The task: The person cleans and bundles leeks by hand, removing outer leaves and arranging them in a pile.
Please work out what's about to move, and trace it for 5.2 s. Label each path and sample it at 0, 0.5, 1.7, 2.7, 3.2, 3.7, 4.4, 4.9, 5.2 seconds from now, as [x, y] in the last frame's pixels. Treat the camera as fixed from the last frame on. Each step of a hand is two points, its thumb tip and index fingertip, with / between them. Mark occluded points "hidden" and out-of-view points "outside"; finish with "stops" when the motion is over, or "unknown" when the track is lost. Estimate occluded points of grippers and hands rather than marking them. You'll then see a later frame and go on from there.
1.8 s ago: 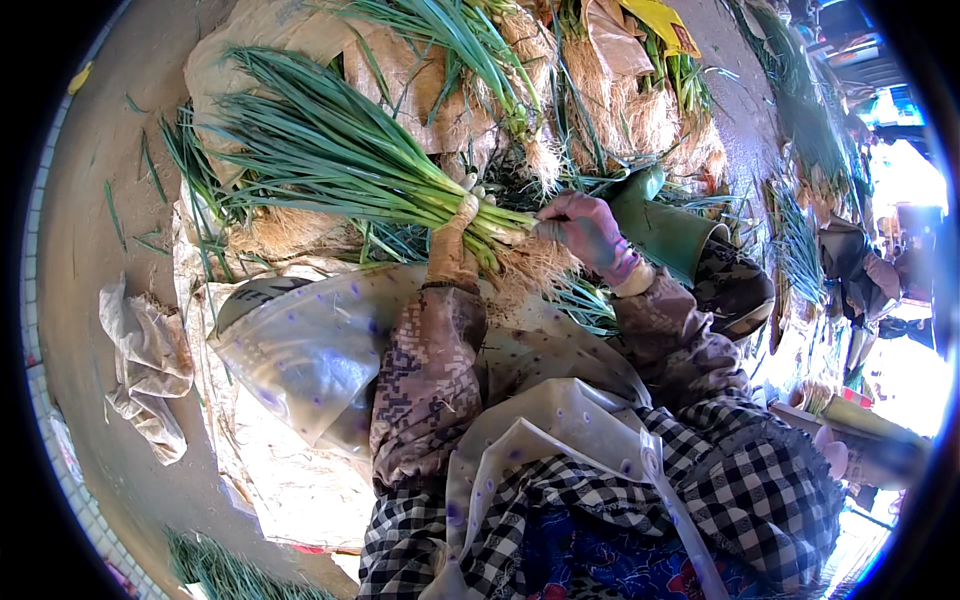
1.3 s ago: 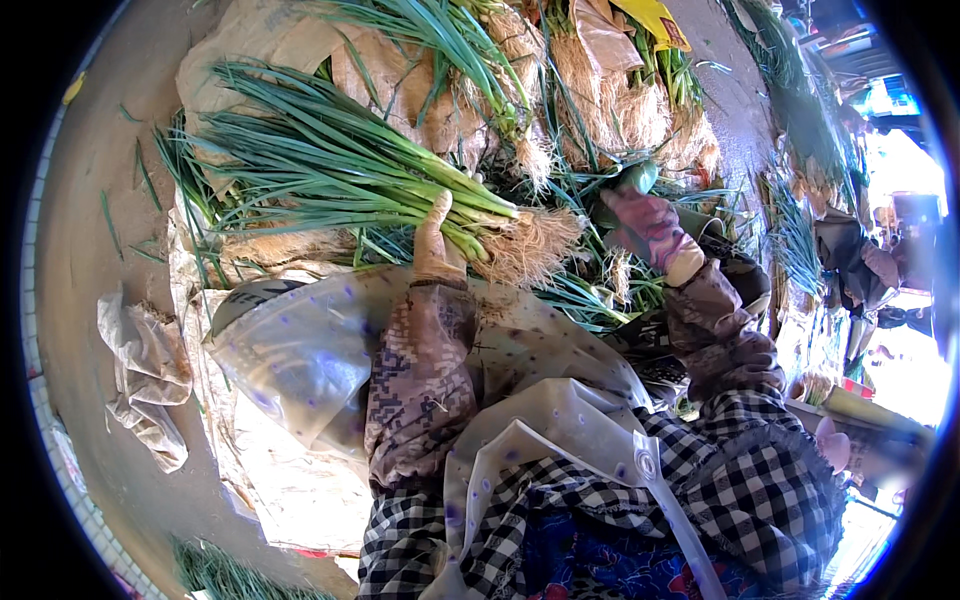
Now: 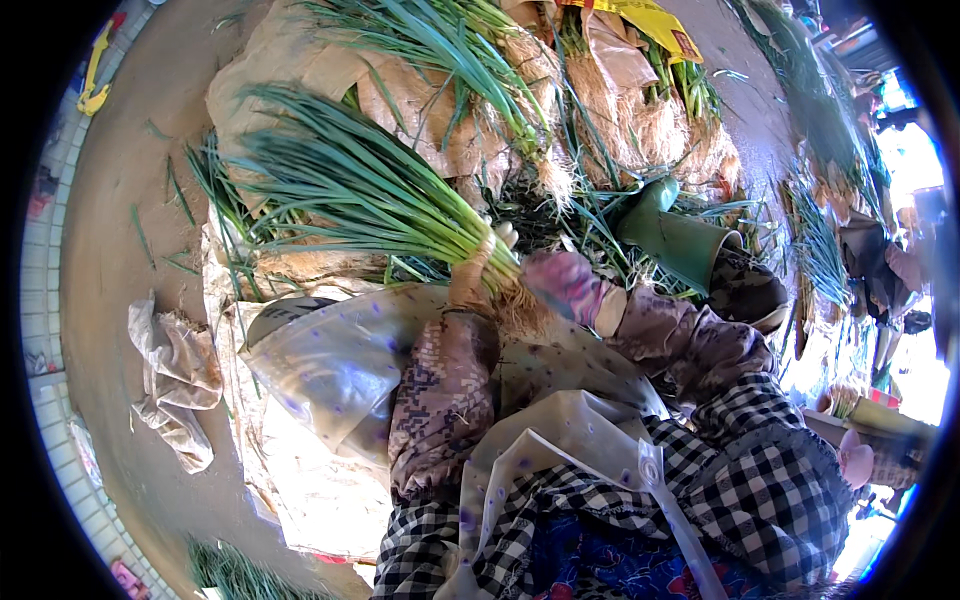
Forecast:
large bunch of cleaned leeks: [393, 198] [420, 155] [395, 198] [178, 505] [294, 548] [318, 489] stops
left hand: [477, 242]/[478, 226] [546, 272]/[531, 248] [481, 248]/[487, 229] [230, 496]/[219, 468] [374, 470]/[381, 465] [349, 444]/[339, 441] [260, 357]/[241, 374] [326, 299]/[321, 311] [242, 318]/[245, 317]
right hand: [515, 289]/[512, 286] [478, 242]/[470, 203] [513, 232]/[518, 207] [519, 261]/[511, 231] [502, 267]/[496, 248] [502, 257]/[491, 258] [511, 321]/[514, 309] [495, 333]/[494, 319] [510, 296]/[504, 292]

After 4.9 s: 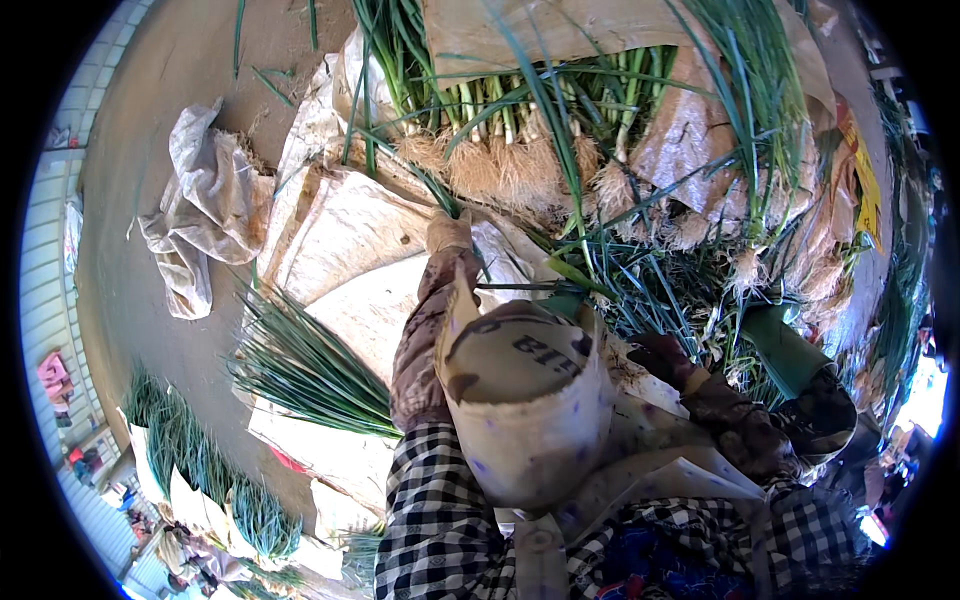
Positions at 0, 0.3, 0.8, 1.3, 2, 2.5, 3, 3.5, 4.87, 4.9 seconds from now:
small bunch of leeks: [750, 187] [750, 187] [750, 187] [779, 199] [708, 227] [724, 250] [709, 246] [682, 236] [651, 150] [624, 149]
left hand: [470, 208]/[451, 214] [378, 183]/[381, 183] [801, 302]/[807, 289] [729, 365]/[740, 319] [713, 298]/[719, 291] [720, 319]/[726, 304] [702, 303]/[705, 296] [701, 284]/[710, 281] [717, 262]/[710, 216] [718, 261]/[699, 200]
right hand: [634, 357]/[636, 341] [661, 330]/[654, 321] [840, 273]/[834, 255] [788, 261]/[802, 246] [785, 317]/[783, 307] [834, 324]/[828, 316] [723, 297]/[716, 286] [751, 316]/[740, 305] [729, 392]/[731, 381] [728, 396]/[729, 384]

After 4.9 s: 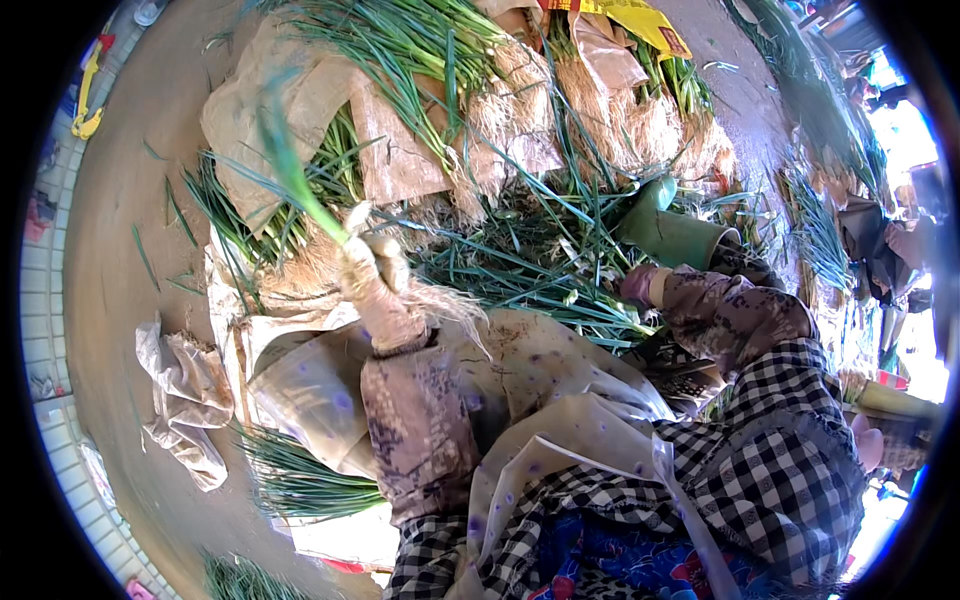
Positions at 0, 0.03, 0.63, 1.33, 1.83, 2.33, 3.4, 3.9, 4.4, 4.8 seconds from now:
small bunch of leeks: [318, 213] [298, 230] [366, 235] [198, 361] [237, 346] [470, 231] [352, 226] [389, 228] [368, 242] [392, 224]
loose heap of untrimmed leeks: [442, 45] [442, 45] [442, 45] [442, 45] [442, 45] [442, 45] [442, 45] [448, 39] [446, 109] [462, 98]
left hand: [358, 251]/[359, 221] [343, 254]/[336, 223] [424, 241]/[435, 227] [248, 317]/[240, 298] [277, 325]/[281, 301] [526, 257]/[529, 254] [409, 237]/[417, 208] [435, 238]/[458, 219] [435, 225]/[441, 202] [437, 234]/[453, 206]
right hand: [626, 302]/[624, 291] [629, 305]/[626, 294] [437, 132]/[436, 121] [515, 291]/[510, 284] [378, 278]/[377, 278] [473, 200]/[470, 197] [544, 203]/[533, 183] [527, 79]/[529, 75] [562, 172]/[557, 167] [512, 164]/[516, 166]

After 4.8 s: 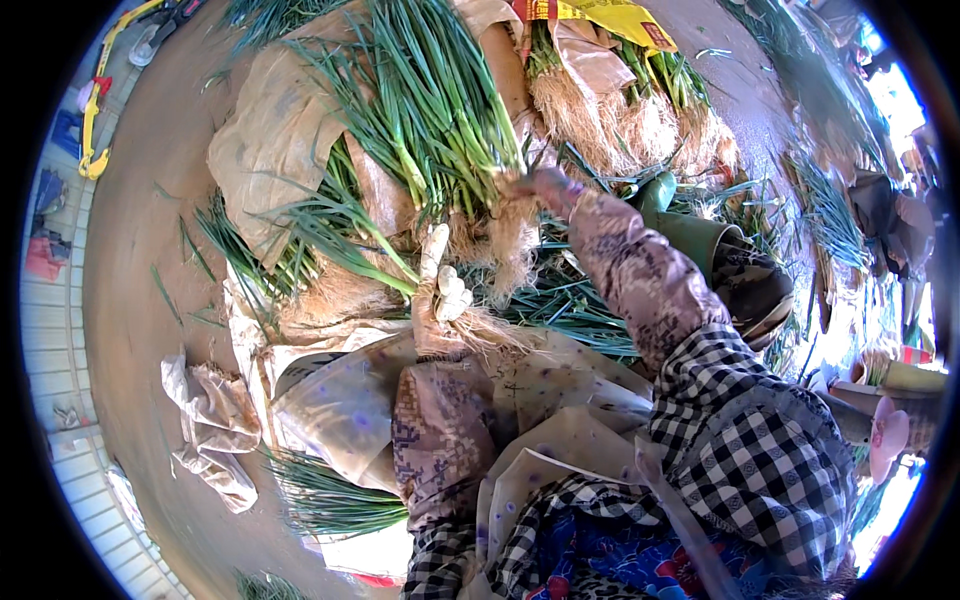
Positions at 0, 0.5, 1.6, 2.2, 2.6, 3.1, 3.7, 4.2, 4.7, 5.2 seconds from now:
small bunch of leeks: [382, 267] [370, 289] [413, 274] [422, 286] [420, 285] [413, 298] [415, 300] [447, 290] [444, 285] [423, 290]
loose heap of untrimmed leeks: [442, 127] [415, 144] [417, 167] stops
left hand: [424, 273]/[438, 242] [433, 270]/[430, 250] [456, 278]/[465, 278] [475, 285]/[475, 283] [457, 282]/[469, 288] [438, 297]/[445, 290] [439, 303]/[448, 293] [490, 296]/[491, 290] [467, 300]/[483, 295] [463, 293]/[466, 284]
right hand: [499, 188]/[505, 187] [505, 176]/[492, 175] [468, 240]/[453, 238] [482, 301]/[474, 298] [494, 249]/[496, 257] [501, 209]/[498, 205] [460, 206]/[464, 210] [476, 188]/[469, 187] [482, 236]/[459, 228] [600, 160]/[589, 161]

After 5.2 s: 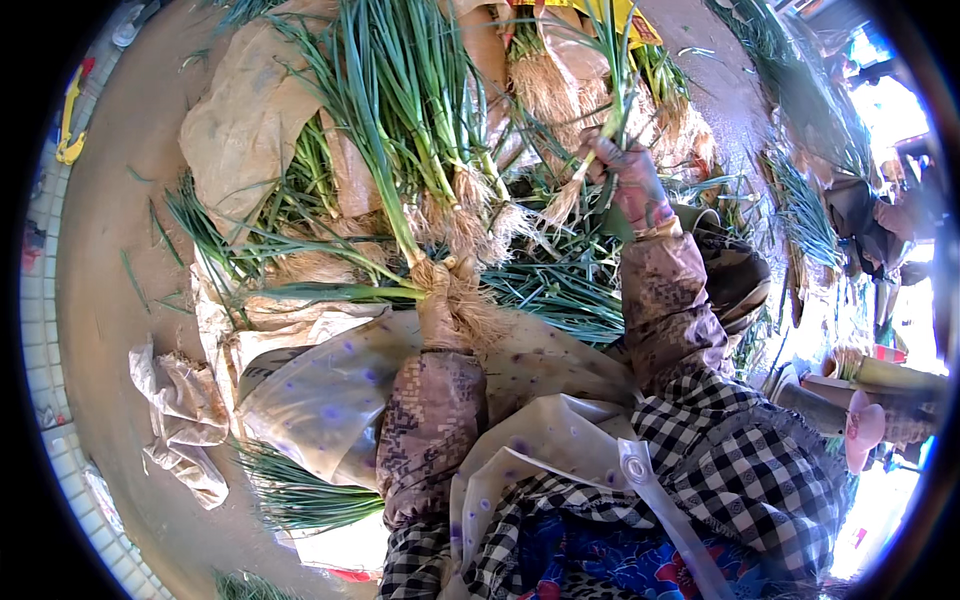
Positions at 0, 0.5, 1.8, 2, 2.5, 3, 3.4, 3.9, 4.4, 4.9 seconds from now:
small bunch of leeks: [402, 262] [421, 256] [412, 265] [412, 269] [433, 257] [444, 250] [436, 253] [428, 263] [430, 262] [406, 259]
left hand: [444, 268]/[448, 259] [456, 268]/[463, 268] [453, 274]/[445, 271] [448, 270]/[449, 268] [473, 267]/[473, 256] [479, 273]/[477, 262] [460, 269]/[461, 268] [433, 281]/[449, 274] [459, 285]/[460, 274] [434, 274]/[438, 272]
right hand: [599, 138]/[587, 139] [452, 227]/[456, 231] [464, 286]/[463, 285] [494, 369]/[486, 366] [462, 198]/[466, 205] [416, 178]/[429, 163] [510, 180]/[512, 183] [470, 222]/[464, 215] [429, 204]/[428, 195] [509, 251]/[513, 262]

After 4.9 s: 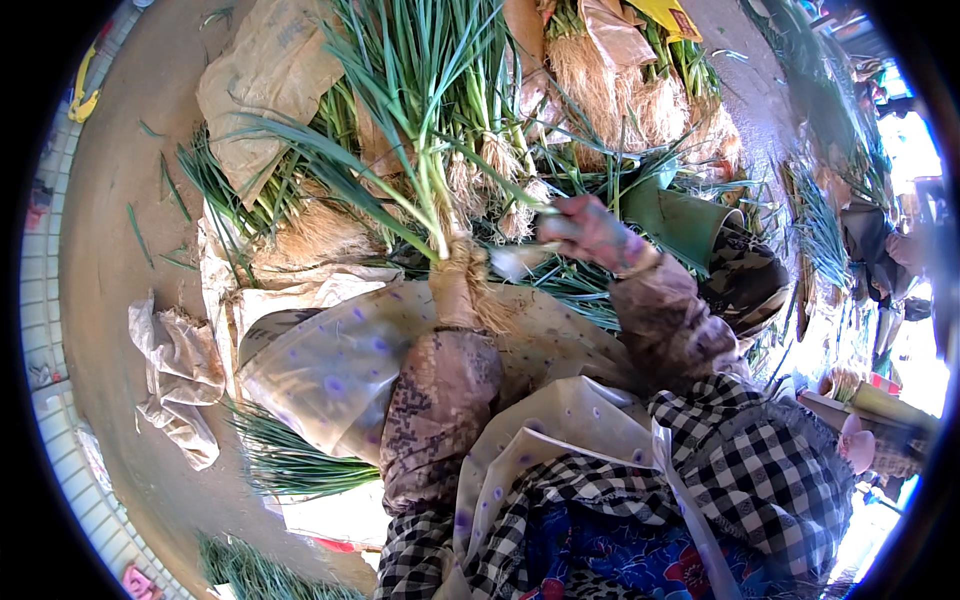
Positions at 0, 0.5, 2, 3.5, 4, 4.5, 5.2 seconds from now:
small bunch of leeks: [432, 222] [426, 218] [414, 242] [426, 236] [423, 242] [431, 230] [443, 239]
left hand: [461, 240]/[465, 238] [445, 248]/[459, 250] [481, 246]/[472, 238] [478, 248]/[472, 244] [466, 256]/[457, 249] [469, 237]/[473, 232] [493, 259]/[492, 255]
right hand: [544, 224]/[545, 236] [536, 217]/[529, 204] [462, 222]/[457, 197] [589, 236]/[581, 227] [487, 261]/[489, 258] [522, 203]/[517, 198] [459, 178]/[470, 168]

